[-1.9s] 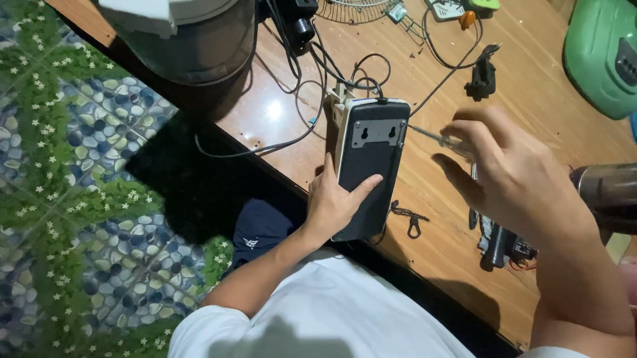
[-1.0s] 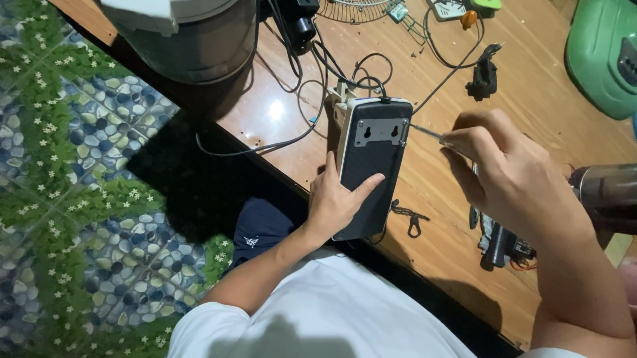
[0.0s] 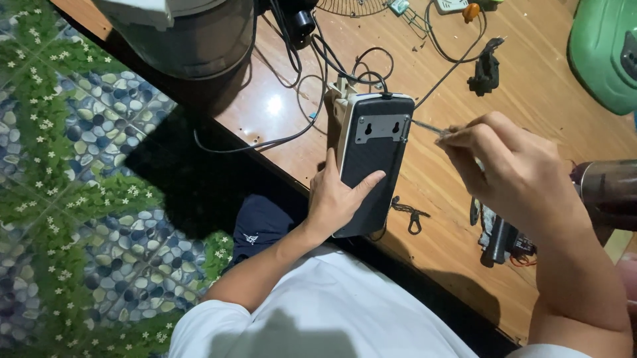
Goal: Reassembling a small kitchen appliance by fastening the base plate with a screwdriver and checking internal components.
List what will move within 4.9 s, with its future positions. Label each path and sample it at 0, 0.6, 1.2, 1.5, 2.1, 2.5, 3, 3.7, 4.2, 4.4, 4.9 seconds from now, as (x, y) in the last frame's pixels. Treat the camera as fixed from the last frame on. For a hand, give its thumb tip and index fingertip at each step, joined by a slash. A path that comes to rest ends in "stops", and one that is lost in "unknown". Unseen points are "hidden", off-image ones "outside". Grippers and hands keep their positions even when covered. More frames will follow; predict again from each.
screwdriver with clear handle: (450, 135) (452, 140) (450, 136) (450, 136) (457, 142) (406, 140) (405, 136) (405, 131) (399, 139) (399, 137) (421, 129)
right hand: (453, 139)/(456, 137) (445, 140)/(460, 134) (454, 145)/(458, 135) (448, 139)/(465, 142) (451, 148)/(472, 146) (413, 147)/(418, 137) (412, 146)/(414, 134) (408, 142)/(411, 127) (408, 150)/(412, 136) (406, 143)/(422, 138) (427, 134)/(439, 130)

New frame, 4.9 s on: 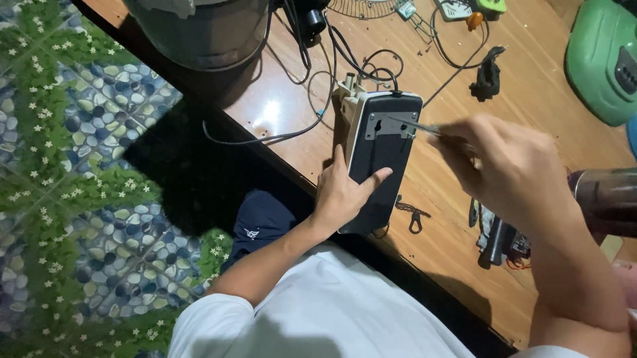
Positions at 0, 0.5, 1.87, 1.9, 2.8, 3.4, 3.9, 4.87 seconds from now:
screwdriver with clear handle: (434, 130) (463, 168) (464, 137) (463, 137) (461, 142) (464, 135) (474, 160) (464, 164)
right hand: (439, 136)/(452, 132) (471, 180)/(479, 171) (472, 149)/(475, 141) (473, 149)/(476, 140) (464, 149)/(475, 144) (469, 140)/(484, 141) (477, 166)/(487, 164) (475, 175)/(472, 167)

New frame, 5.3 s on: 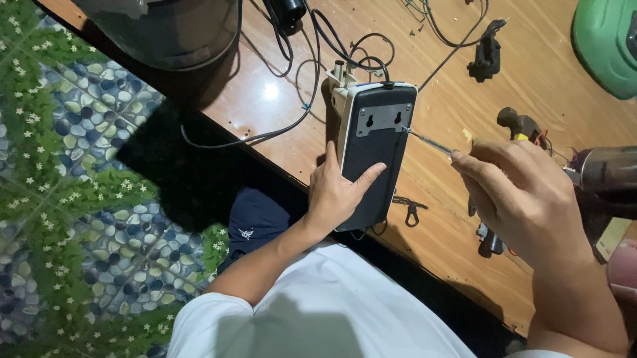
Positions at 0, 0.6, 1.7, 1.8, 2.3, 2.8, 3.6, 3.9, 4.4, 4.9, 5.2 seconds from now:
right hand: (469, 167)/(462, 158) (458, 163)/(463, 147) (454, 163)/(461, 152) (460, 167)/(466, 152) (462, 168)/(470, 157) (462, 161)/(464, 153) (459, 161)/(471, 156) (462, 159)/(466, 151) (462, 156)/(467, 146) (444, 165)/(447, 154) (447, 152)/(453, 150)

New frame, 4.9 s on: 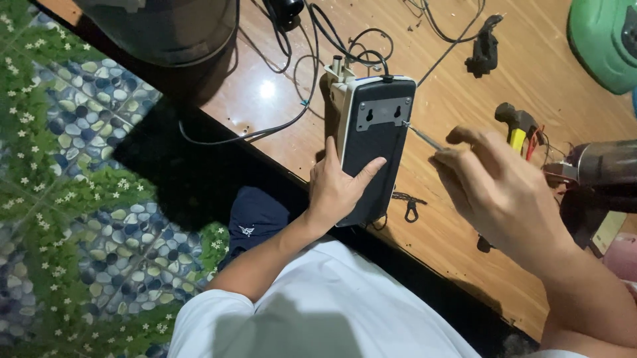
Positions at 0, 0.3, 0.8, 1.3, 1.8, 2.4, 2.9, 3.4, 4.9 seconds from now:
right hand: (444, 161)/(448, 151) (447, 149)/(454, 147) (462, 155)/(464, 145) (463, 156)/(469, 147) (458, 150)/(463, 141) (454, 152)/(471, 153) (453, 151)/(469, 154) (452, 147)/(475, 150) (451, 159)/(465, 142)

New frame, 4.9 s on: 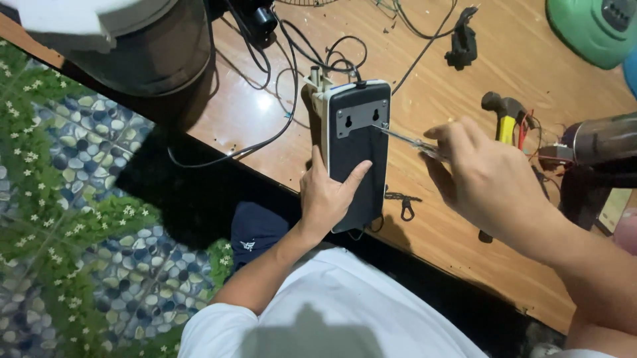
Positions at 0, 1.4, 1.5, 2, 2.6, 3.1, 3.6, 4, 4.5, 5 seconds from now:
screwdriver with clear handle: (422, 146) (438, 152) (438, 152) (437, 154) (435, 152) (435, 154) (431, 152) stops
right hand: (433, 155)/(443, 137) (435, 150)/(452, 148) (437, 151)/(453, 151) (435, 152)/(451, 150) (433, 156)/(453, 150) (432, 159)/(451, 152) (429, 156)/(447, 154) (433, 152)/(447, 153) (436, 156)/(445, 150) (433, 155)/(436, 147)

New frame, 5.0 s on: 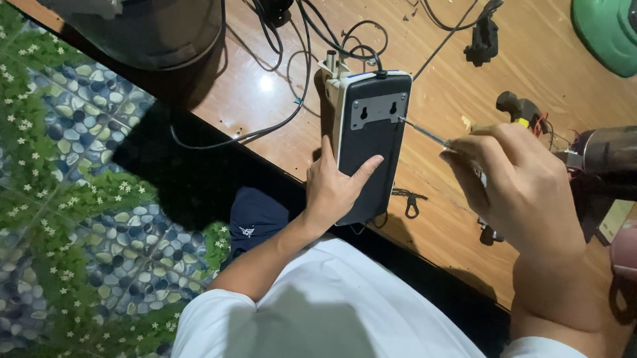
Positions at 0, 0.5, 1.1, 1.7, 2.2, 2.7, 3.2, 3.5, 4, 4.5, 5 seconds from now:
right hand: (451, 153)/(457, 144) (452, 152)/(461, 146) (455, 143)/(466, 143) (455, 141)/(467, 145) (462, 143)/(468, 142) (456, 156)/(467, 149) (453, 155)/(467, 151) (458, 156)/(461, 151) (457, 149)/(474, 155) (458, 147)/(473, 154) (456, 150)/(464, 150)

